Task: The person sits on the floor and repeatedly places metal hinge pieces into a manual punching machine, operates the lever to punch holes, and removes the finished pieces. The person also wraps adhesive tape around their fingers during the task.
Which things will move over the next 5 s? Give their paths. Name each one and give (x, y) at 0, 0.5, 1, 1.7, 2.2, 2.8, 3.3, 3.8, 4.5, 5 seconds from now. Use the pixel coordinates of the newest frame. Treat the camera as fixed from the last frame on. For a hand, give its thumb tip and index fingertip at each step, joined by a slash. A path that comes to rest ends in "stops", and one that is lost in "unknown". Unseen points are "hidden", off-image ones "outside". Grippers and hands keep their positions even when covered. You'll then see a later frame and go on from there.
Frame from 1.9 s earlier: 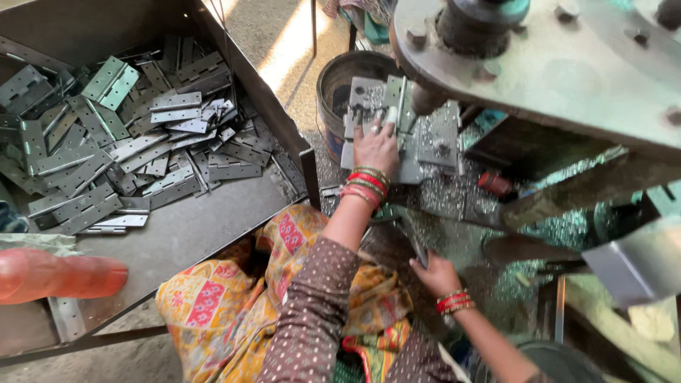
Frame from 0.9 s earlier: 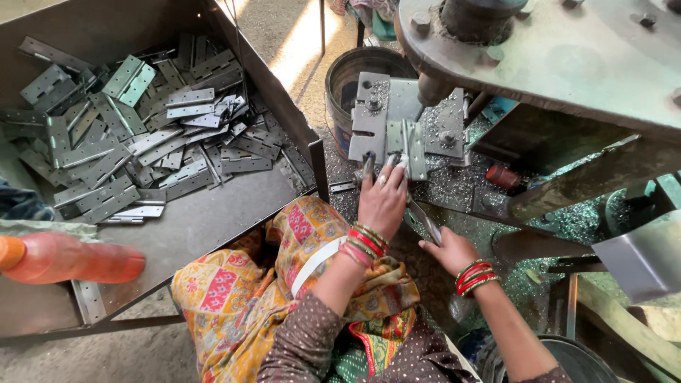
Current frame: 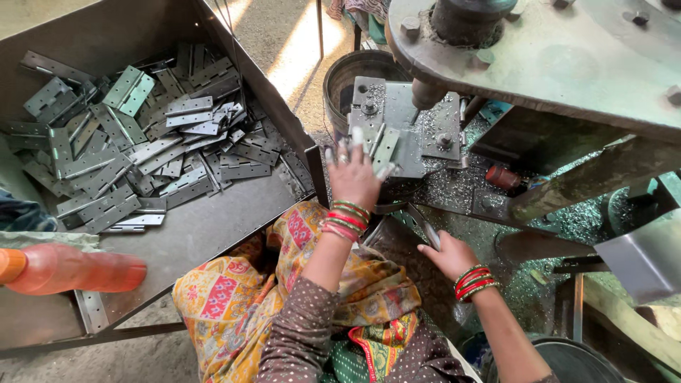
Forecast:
steel hinge with holes: (377, 145) (406, 142) (404, 139) (406, 121) (409, 110) (407, 103) (371, 153) stops
bent steel lever handle: (427, 230) (428, 240) (426, 240) (425, 236) (424, 238) (426, 244) (415, 244) stops
left hand: (387, 167)/(361, 158) (408, 174)/(400, 156) (400, 172)/(395, 159) (400, 159)/(396, 152) (404, 158)/(401, 155) (400, 159)/(394, 152) (203, 294)/(243, 238) (279, 332)/(279, 260) (302, 319)/(248, 272) (312, 319)/(258, 281)
right hand: (420, 247)/(441, 248) (424, 256)/(440, 255) (420, 251)/(435, 246) (418, 255)/(435, 251) (418, 255)/(434, 248) (420, 256)/(435, 252) (383, 268)/(385, 251) (328, 327)/(322, 301) (321, 330)/(315, 292) (333, 334)/(330, 303)

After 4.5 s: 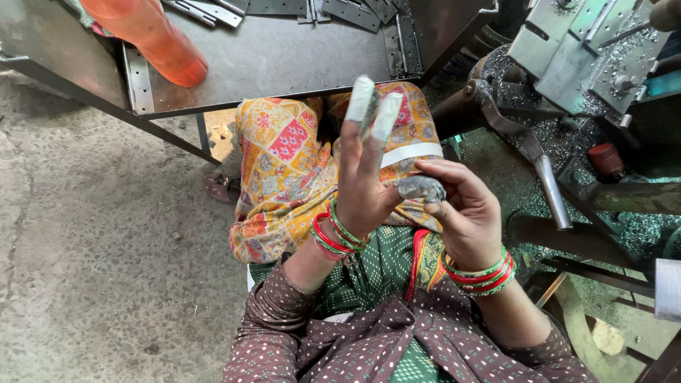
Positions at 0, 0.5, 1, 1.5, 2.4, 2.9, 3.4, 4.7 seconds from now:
long strip of white tape: (409, 152) (409, 152) (409, 152) (409, 152) (416, 145) (407, 159) (557, 380) hidden
left hand: (423, 183)/(386, 109) (426, 190)/(394, 123) (434, 196)/(396, 124) (303, 145)/(347, 96) (340, 163)/(377, 119) (360, 129)/(332, 91) (341, 130)/(272, 97) (420, 206)/(363, 131)
right hand: (427, 205)/(428, 168) (433, 215)/(434, 186) (417, 212)/(440, 185) (441, 163)/(430, 163) (458, 139)/(464, 139) (516, 145)/(519, 152) (630, 255)/(643, 250) (492, 264)/(474, 246)

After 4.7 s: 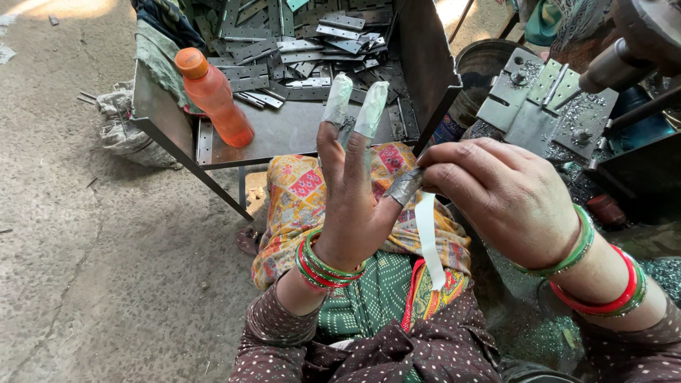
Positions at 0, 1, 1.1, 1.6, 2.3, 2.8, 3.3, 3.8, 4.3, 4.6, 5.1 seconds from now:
long strip of white tape: (427, 229) (396, 214) (400, 214) (400, 192) (425, 184) (404, 159) (388, 150) (402, 203) (395, 178) (393, 169) (385, 180)
left hand: (406, 178)/(361, 120) (399, 194)/(366, 120) (391, 195)/(365, 126) (405, 197)/(382, 125) (396, 206)/(408, 182) (386, 203)/(377, 139) (374, 183)/(363, 118) (370, 170)/(350, 119) (363, 183)/(359, 124) (372, 181)/(352, 131) (356, 207)/(364, 166)
right hand: (443, 193)/(427, 176) (436, 211)/(404, 180) (431, 206)/(401, 176) (416, 201)/(402, 175) (419, 215)/(405, 220) (404, 217)/(397, 199) (401, 204)/(398, 198) (429, 184)/(427, 192) (387, 209)/(380, 176) (397, 196)/(396, 171) (374, 192)/(359, 198)

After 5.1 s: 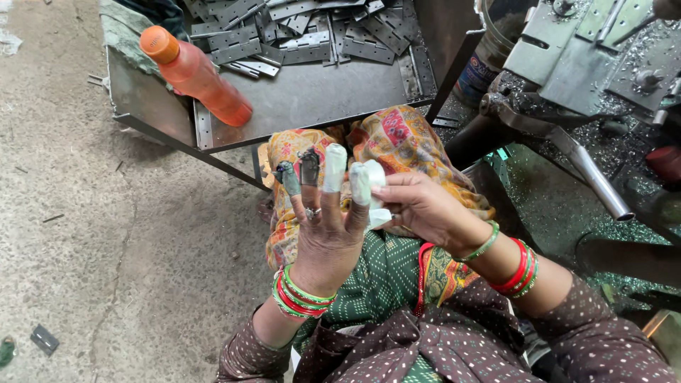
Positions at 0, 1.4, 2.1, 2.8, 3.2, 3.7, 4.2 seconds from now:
long strip of white tape: (378, 197) (371, 171) (381, 170) (410, 183) (371, 209) (378, 224) (377, 223)
left hand: (357, 206)/(362, 167) (377, 188)/(335, 131) (380, 178)/(317, 125) (364, 180)/(319, 121) (360, 202)/(311, 130) (358, 193)/(343, 161) (384, 232)/(395, 229)
right hand: (378, 187)/(362, 192) (395, 197)/(387, 187) (387, 177)/(384, 167) (382, 193)/(372, 195) (431, 182)/(412, 168) (389, 223)/(377, 184) (386, 214)/(374, 229)

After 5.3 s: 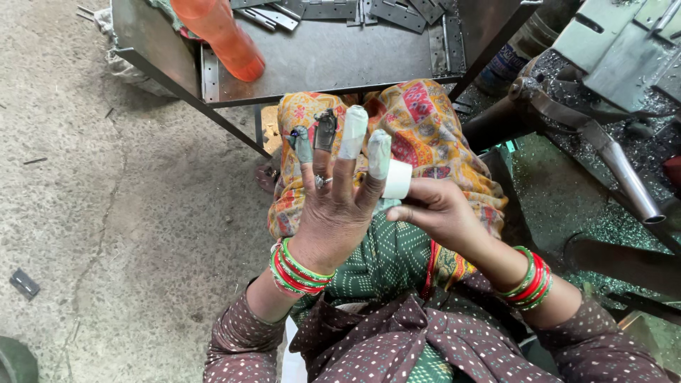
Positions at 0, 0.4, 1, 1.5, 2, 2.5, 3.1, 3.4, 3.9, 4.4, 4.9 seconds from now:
long strip of white tape: (396, 182) (380, 189) (379, 204) (376, 214) (369, 168) (375, 169) (366, 181) (348, 169) (358, 169) (404, 197) (408, 208)
short piece of white tape: hidden hidden hidden hidden hidden hidden (424, 157) (421, 142) (433, 141) stops
left hand: (366, 185)/(379, 140) (364, 183)/(363, 111) (367, 186)/(325, 113) (382, 201)/(341, 116) (346, 168)/(303, 109) (364, 170)/(326, 115) (362, 173)/(320, 110) (345, 158)/(314, 111) (348, 165)/(319, 115) (406, 191)/(345, 138) (413, 200)/(350, 154)
right hand: (392, 217)/(385, 196) (386, 212)/(384, 201) (393, 212)/(389, 162) (397, 227)/(381, 202) (419, 183)/(390, 141) (385, 183)/(386, 169) (415, 161)/(416, 151) (427, 124)/(417, 123) (428, 144)/(459, 106) (413, 207)/(384, 173) (435, 179)/(407, 214)

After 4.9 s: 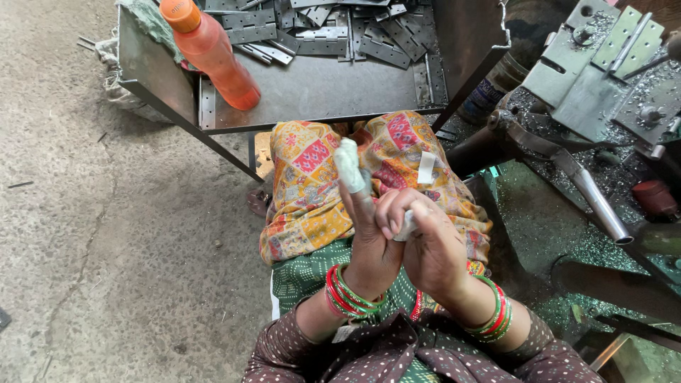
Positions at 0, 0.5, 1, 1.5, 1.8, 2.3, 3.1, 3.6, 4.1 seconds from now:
long strip of white tape: (404, 226) (402, 222) (399, 219) (407, 225) (408, 240) (374, 230) (324, 217) (315, 192) (361, 223)
left hand: (408, 218)/(350, 175) (394, 215)/(329, 170) (395, 222)/(319, 162) (394, 256)/(312, 238) (404, 252)/(331, 239) (415, 214)/(343, 172) (338, 209)/(334, 135) (316, 185)/(319, 125) (368, 227)/(325, 139)
right hand: (429, 198)/(403, 230) (441, 195)/(373, 214) (459, 210)/(391, 204) (427, 247)/(404, 209) (425, 245)/(405, 239) (431, 225)/(416, 216) (469, 154)/(446, 133) (431, 152)/(441, 142) (443, 147)/(445, 140)

